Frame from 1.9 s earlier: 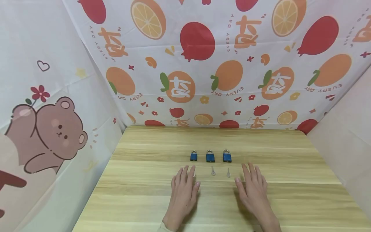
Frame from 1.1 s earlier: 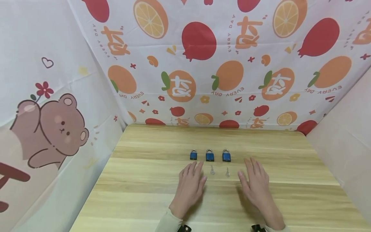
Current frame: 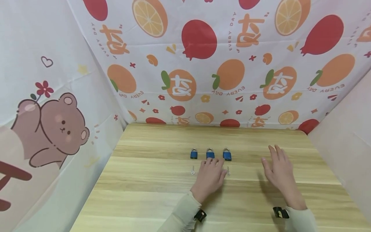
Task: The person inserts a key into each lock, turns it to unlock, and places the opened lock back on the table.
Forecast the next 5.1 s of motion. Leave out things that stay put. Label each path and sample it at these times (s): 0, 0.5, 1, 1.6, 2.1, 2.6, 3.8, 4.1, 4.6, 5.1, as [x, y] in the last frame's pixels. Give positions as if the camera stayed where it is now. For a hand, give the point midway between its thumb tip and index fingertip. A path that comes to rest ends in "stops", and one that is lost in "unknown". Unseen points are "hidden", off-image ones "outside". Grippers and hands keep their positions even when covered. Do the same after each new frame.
small silver key: [228, 171] hidden hidden hidden hidden hidden [224, 162] [221, 156] [221, 151] [219, 147]
left hand: [216, 165] [220, 169] [217, 169] [219, 175] [215, 173] [217, 172] [214, 166] [212, 160] [211, 155] [210, 151]
right hand: [258, 153] [265, 153] [271, 153] [272, 155] [270, 157] [269, 157] [263, 154] [256, 151] [242, 147] [229, 146]

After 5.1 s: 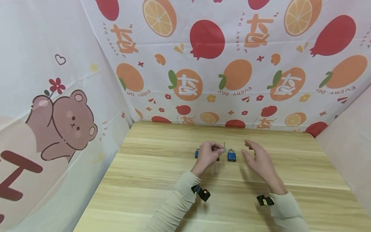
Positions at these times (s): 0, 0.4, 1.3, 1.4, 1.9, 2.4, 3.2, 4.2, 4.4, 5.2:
small silver key: [224, 147] [224, 146] [228, 147] [228, 147] [229, 148] [234, 146] [245, 147] [257, 153] [258, 153] [259, 155]
left hand: [215, 151] [215, 150] [218, 151] [218, 151] [219, 152] [223, 153] [222, 152] [223, 153] [223, 155] [225, 156]
right hand: [234, 146] [225, 148] [219, 150] [219, 150] [219, 151] [225, 148] [237, 147] [248, 155] [250, 156] [251, 158]

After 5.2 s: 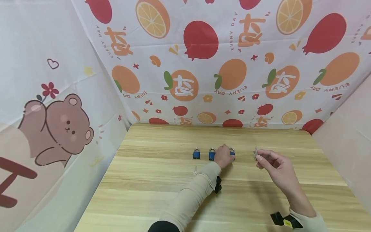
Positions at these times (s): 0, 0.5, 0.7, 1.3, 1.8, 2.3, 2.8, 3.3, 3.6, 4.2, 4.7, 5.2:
blue padlock: [232, 153] [234, 154] [233, 153] [232, 154] [230, 152] [229, 147] [227, 144] [227, 143] [227, 141] [225, 140] [226, 143] [227, 143]
small silver key: [256, 153] [256, 154] [256, 153] [255, 153] [253, 152] [254, 152] [253, 152] [247, 154] [243, 154] [238, 157] [234, 157] [231, 156]
left hand: [222, 155] [222, 152] [222, 152] [223, 156] [223, 153] [221, 149] [219, 143] stops
right hand: [248, 156] [249, 157] [249, 157] [246, 156] [246, 155] [247, 155] [245, 155] [239, 158] [235, 157] [229, 158] [225, 159] [222, 157]

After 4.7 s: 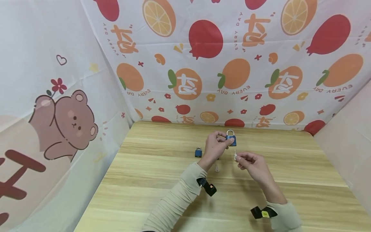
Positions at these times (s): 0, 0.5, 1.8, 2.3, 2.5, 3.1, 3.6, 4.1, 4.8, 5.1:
left hand: [221, 138] [222, 139] [222, 140] [223, 141] [223, 141] [223, 139] [225, 141] [226, 142] stops

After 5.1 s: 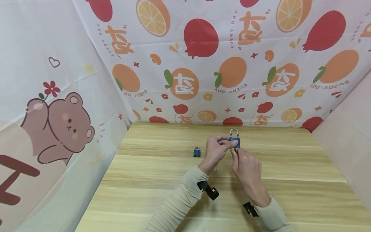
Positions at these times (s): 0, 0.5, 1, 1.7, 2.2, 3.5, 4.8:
small silver key: [235, 150] [234, 151] [234, 151] [234, 151] [233, 152] [233, 154] [231, 157]
right hand: [225, 155] [225, 156] [224, 153] [229, 143] [227, 144] [225, 147] [223, 152]

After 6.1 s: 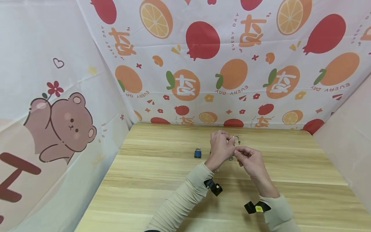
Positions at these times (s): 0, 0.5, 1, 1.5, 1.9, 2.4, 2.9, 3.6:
blue padlock: [235, 143] [236, 143] [237, 144] [237, 147] [237, 148] [238, 149] [238, 151] [239, 153]
small silver key: [231, 159] [231, 159] [232, 159] [233, 159] [235, 159] [237, 159] [239, 160] [240, 161]
left hand: [226, 142] [226, 143] [227, 144] [227, 145] [227, 145] [228, 147] [228, 152] [230, 156]
right hand: [225, 151] [225, 152] [226, 151] [227, 150] [229, 149] [231, 149] [232, 151] [233, 153]

